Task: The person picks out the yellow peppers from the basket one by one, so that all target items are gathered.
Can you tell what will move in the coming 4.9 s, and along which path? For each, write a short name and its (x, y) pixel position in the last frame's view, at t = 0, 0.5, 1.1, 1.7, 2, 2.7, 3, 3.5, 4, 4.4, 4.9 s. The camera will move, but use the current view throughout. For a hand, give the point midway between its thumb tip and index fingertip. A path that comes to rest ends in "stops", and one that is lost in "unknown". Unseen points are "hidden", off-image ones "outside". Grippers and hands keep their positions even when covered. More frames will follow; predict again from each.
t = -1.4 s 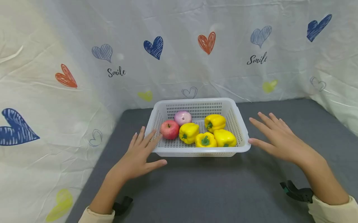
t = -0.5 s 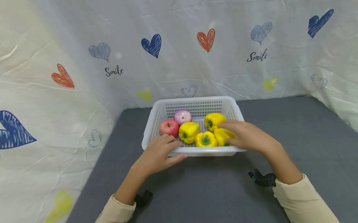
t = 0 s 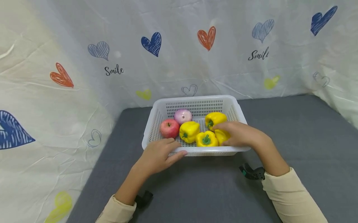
yellow bell pepper: (223, 137) (219, 138) (216, 136) (215, 130) (215, 131) (220, 127) (226, 119) (234, 111) (243, 106) (249, 104) (254, 103)
right hand: (216, 138) (214, 130) (209, 135) (212, 130) (212, 131) (216, 125) (222, 118) (232, 109) (240, 103) (247, 100) (253, 98)

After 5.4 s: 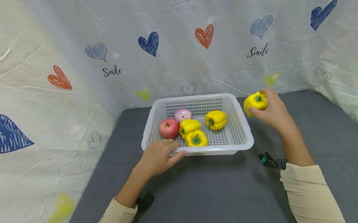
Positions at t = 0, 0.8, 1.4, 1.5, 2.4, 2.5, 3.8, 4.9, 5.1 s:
yellow bell pepper: (256, 104) (255, 114) stops
yellow bell pepper: (190, 128) (190, 128) (190, 128) (190, 128) (190, 128) (190, 128) (193, 127) (210, 136) (210, 137)
right hand: (255, 99) (254, 108) (253, 110) (253, 110) (212, 126) (208, 130) (192, 129) (203, 139) (205, 141)

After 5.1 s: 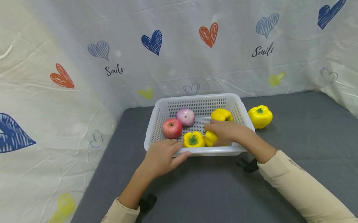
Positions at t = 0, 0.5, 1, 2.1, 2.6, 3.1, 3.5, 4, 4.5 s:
yellow bell pepper: (213, 138) (215, 138) (215, 137) (217, 130) (219, 131) (226, 130) (232, 130) (233, 129) (240, 122)
right hand: (208, 141) (212, 141) (210, 141) (212, 130) (214, 132) (221, 131) (229, 131) (230, 130) (238, 122)

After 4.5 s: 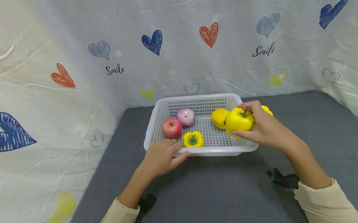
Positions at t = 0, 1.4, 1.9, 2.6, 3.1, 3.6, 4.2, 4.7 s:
yellow bell pepper: (239, 123) (284, 104) (288, 108) (283, 116) stops
right hand: (238, 123) (281, 102) (286, 105) (283, 113) (282, 114) (282, 112) (246, 111) (224, 122)

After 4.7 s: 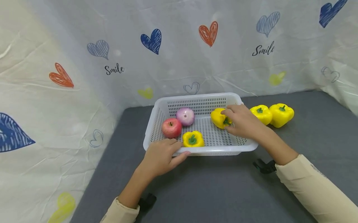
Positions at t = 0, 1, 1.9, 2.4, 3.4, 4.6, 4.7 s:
yellow bell pepper: (221, 118) (220, 130) (215, 130) (214, 134) (214, 131) (227, 125) (228, 125)
right hand: (223, 121) (219, 133) (211, 129) (211, 134) (209, 132) (221, 128) (223, 127)

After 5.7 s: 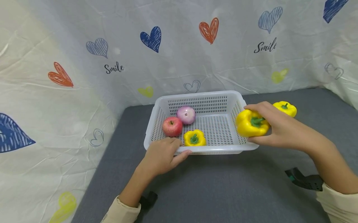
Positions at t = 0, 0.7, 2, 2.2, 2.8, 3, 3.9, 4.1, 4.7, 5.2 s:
yellow bell pepper: (252, 124) (268, 124) (269, 133) (269, 132) (270, 132) (270, 131) (267, 131) (267, 131) (264, 128) (264, 128)
right hand: (246, 126) (262, 127) (263, 135) (263, 135) (264, 133) (267, 133) (267, 135) (267, 132) (242, 129) (223, 133)

